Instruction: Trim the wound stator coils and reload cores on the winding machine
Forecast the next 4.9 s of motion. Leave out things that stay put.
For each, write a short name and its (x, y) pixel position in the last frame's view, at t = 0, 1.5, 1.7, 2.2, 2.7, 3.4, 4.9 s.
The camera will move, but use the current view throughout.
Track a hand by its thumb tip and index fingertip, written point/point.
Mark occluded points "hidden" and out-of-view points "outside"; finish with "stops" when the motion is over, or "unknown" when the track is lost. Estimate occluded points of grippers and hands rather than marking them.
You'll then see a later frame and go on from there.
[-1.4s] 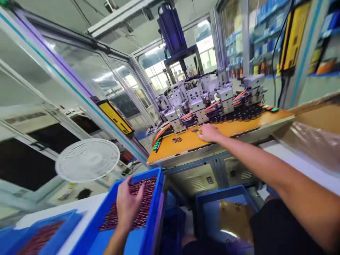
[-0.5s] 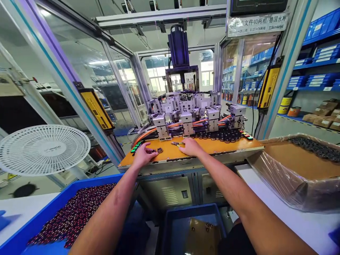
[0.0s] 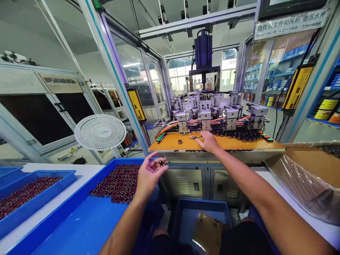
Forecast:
copper-wound ring stator: (161, 163) (193, 232) (197, 237) (197, 239) (200, 242) outside outside
left hand: (167, 165)/(157, 153) (194, 243)/(180, 212) (195, 248)/(186, 216) outside/(199, 231) (201, 254)/(201, 236) outside/(208, 248) outside/(205, 251)
right hand: (196, 140)/(197, 135) (203, 231)/(209, 241) (201, 232)/(207, 238) (204, 241)/(209, 241) (204, 236)/(210, 243) (196, 239)/(200, 244) outside

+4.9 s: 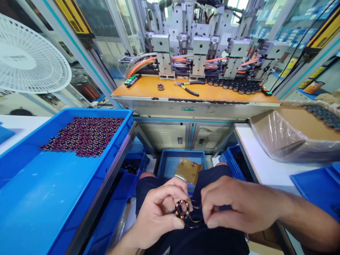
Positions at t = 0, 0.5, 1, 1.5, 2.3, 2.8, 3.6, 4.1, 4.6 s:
copper-wound ring stator: (182, 209) (181, 212) (181, 211) (185, 200) (187, 218) (183, 214) (185, 202) (186, 190) (190, 196)
left hand: (186, 229)/(188, 201) (180, 234)/(187, 205) (183, 230)/(188, 201) (184, 209)/(187, 195) (181, 213)/(193, 208) (167, 244)/(163, 215) (165, 203)/(179, 194) (186, 209)/(174, 202) (184, 191)/(194, 196)
right hand: (202, 215)/(205, 222) (194, 217)/(188, 212) (195, 213)/(189, 213) (196, 202)/(193, 206) (199, 216)/(195, 219) (198, 204)/(195, 209) (196, 198)/(192, 202) (201, 182)/(199, 191) (201, 194)/(200, 201)

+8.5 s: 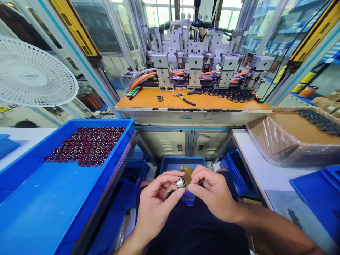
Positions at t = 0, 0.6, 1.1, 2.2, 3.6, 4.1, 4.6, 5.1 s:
copper-wound ring stator: (181, 183) (184, 187) (167, 180) (142, 181) (165, 185) (164, 189) (163, 191) (160, 191)
green and black cutting pliers: (184, 98) (184, 98) (184, 98) (199, 145) (191, 194) (195, 205) (186, 205) (185, 204)
left hand: (183, 188)/(180, 182) (179, 191)/(184, 184) (165, 189)/(168, 182) (143, 187)/(142, 180) (164, 193)/(167, 186) (163, 198)/(145, 190) (159, 202)/(144, 193) (158, 202)/(142, 192)
right hand: (189, 184)/(194, 189) (188, 191)/(185, 194) (174, 173)/(178, 180) (201, 153)/(193, 139) (196, 215)/(184, 206) (208, 229)/(190, 194) (201, 234)/(180, 197) (196, 229)/(177, 215)

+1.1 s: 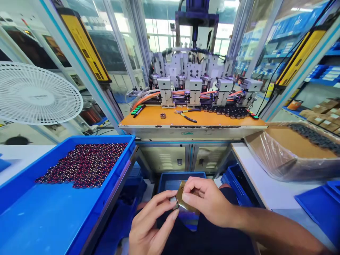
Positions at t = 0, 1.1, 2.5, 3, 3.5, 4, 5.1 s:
copper-wound ring stator: (174, 203) (150, 205) (173, 209) (173, 214) (172, 216) (168, 216) (39, 237)
green and black cutting pliers: (185, 115) (203, 162) (200, 217) (206, 231) (198, 232) (196, 230) hidden
left hand: (172, 213)/(177, 206) (151, 212)/(151, 205) (173, 218)/(176, 211) (171, 224)/(156, 217) (167, 229)/(155, 221) (165, 229)/(153, 219) (48, 235)/(53, 227)
right hand: (182, 195)/(186, 202) (206, 171)/(197, 156) (206, 244)/(192, 233) outside/(200, 219) outside/(191, 224) outside/(187, 244) unknown

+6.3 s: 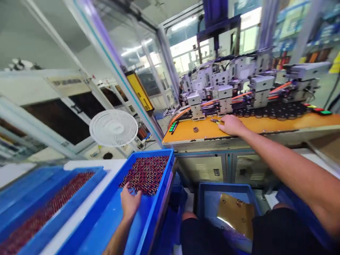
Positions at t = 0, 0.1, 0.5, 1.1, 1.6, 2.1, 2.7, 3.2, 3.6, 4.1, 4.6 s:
copper-wound ring stator: (196, 130) (196, 130) (196, 130) (208, 177) (236, 233) (247, 244) (252, 250) outside outside outside outside
left hand: (144, 183)/(139, 179) (151, 177)/(145, 169) (199, 128)/(193, 124) (217, 183)/(198, 162) (239, 241)/(217, 215) outside/(232, 229) outside/(236, 229) outside/(256, 250) outside outside outside
right hand: (219, 124)/(221, 122) (219, 125)/(221, 122) (220, 126)/(221, 121) (218, 123)/(218, 118) outside outside/(262, 249) outside (264, 254)/outside outside outside outside

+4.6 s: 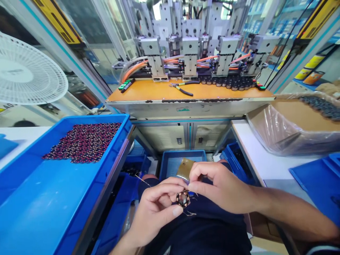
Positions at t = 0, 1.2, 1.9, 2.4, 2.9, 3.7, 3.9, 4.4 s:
copper-wound ring stator: (183, 199) (176, 200) (177, 206) (179, 202) (182, 197) (180, 205) (181, 210) (173, 198)
left hand: (182, 208)/(183, 192) (179, 215)/(180, 191) (172, 223)/(183, 197) (179, 217)/(185, 195) (182, 208)/(188, 191) (160, 243)/(161, 212) (174, 208)/(189, 201) (171, 235)/(165, 204)
right hand: (187, 185)/(192, 192) (184, 192)/(187, 202) (190, 207)/(184, 202) (191, 204)/(187, 202) (192, 197)/(188, 201) (193, 201)/(188, 207) (191, 209)/(188, 218) (185, 192)/(182, 198)

